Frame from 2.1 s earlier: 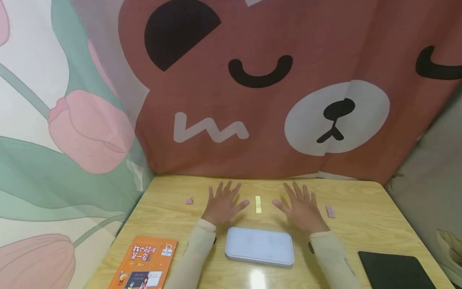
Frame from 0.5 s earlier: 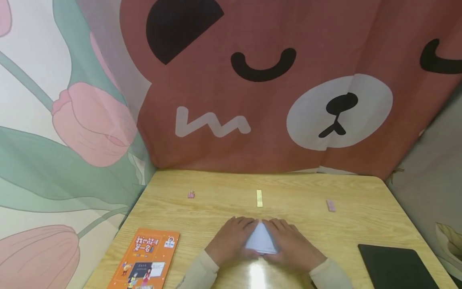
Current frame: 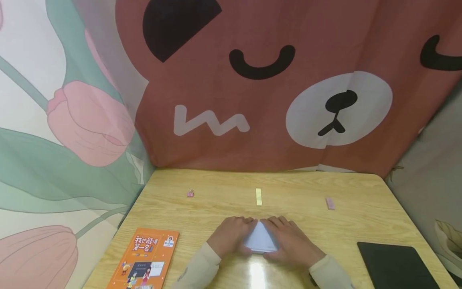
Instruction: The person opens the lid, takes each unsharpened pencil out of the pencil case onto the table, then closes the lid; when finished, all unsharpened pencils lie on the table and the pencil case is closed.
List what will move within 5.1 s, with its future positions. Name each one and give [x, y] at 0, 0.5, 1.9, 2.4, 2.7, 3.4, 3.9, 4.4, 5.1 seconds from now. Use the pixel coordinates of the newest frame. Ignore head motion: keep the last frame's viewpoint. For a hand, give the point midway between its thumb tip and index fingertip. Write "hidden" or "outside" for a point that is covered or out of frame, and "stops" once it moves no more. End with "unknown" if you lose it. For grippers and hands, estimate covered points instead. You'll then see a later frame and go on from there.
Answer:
light blue pencil case: [260, 238] [260, 238] [260, 232] [260, 226] stops
pink pencil: hidden hidden hidden hidden hidden [257, 222] [310, 226] [315, 232] [319, 232]
left hand: [256, 237] [255, 237] [240, 225] stops
right hand: [264, 238] [264, 238] [265, 214] [265, 202] [264, 227] [270, 227] [322, 232] [325, 237] [290, 230]

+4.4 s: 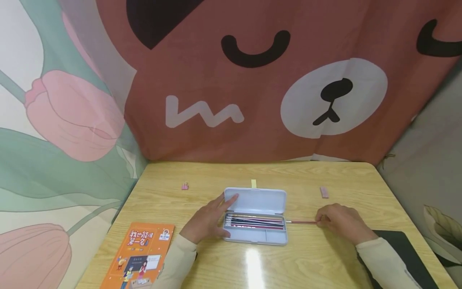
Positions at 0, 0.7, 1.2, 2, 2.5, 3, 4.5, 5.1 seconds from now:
dark gray pencil: hidden hidden [251, 218] [289, 217] [315, 229] stops
right hand: [319, 226] [285, 221] [261, 225] [303, 222] [327, 234] [323, 233] [265, 225] [266, 225]

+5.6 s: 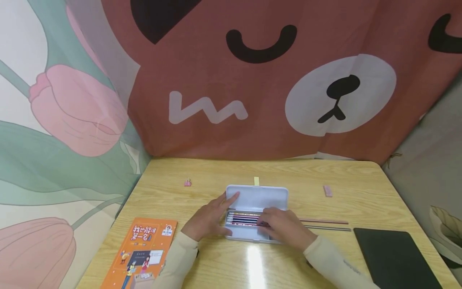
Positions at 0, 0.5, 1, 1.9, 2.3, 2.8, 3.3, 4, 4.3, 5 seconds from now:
pink pencil: hidden [253, 217] [254, 215] [311, 211] [314, 215] stops
red pencil: hidden hidden hidden hidden hidden hidden hidden [254, 219] [263, 216] [320, 230]
right hand: [260, 229] [261, 227] [260, 228] [321, 217] [319, 218] [314, 215] [272, 220] [268, 221] [276, 221] [334, 234]

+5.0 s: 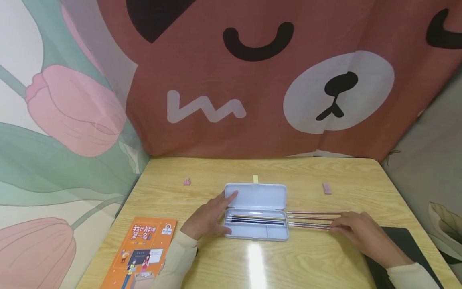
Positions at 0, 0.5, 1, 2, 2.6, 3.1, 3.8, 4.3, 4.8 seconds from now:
yellow pencil: [257, 217] [257, 217] [257, 217] [255, 216] [262, 212] [311, 205] [314, 207] stops
right hand: [333, 231] [332, 234] [332, 234] [269, 222] [279, 215] [326, 209] [325, 210] [317, 209] [278, 220]

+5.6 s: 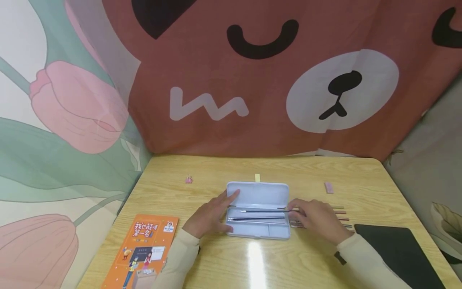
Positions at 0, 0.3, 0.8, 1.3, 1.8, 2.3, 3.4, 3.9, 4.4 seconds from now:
dark blue pencil: [269, 211] [308, 222] [323, 236] stops
navy pencil: [258, 218] [258, 218] [258, 218] [258, 218] [258, 218] [257, 218] [324, 236] stops
right hand: [291, 214] [324, 225] [347, 241] [348, 239] [319, 225] [278, 219] [354, 243] [350, 245] [341, 238]

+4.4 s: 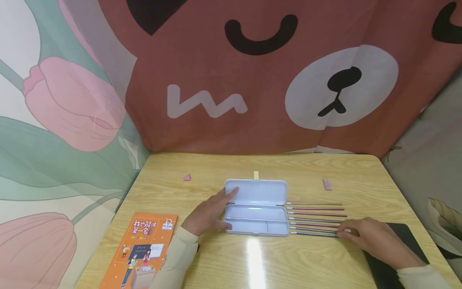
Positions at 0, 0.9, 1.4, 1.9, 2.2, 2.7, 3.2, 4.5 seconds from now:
bright red pencil: hidden [257, 220] [257, 219] [258, 219] [257, 219] [264, 215] [312, 200] [315, 199]
right hand: [339, 235] [280, 224] [279, 222] [279, 225] [279, 226] [286, 220] [333, 207] [335, 204]

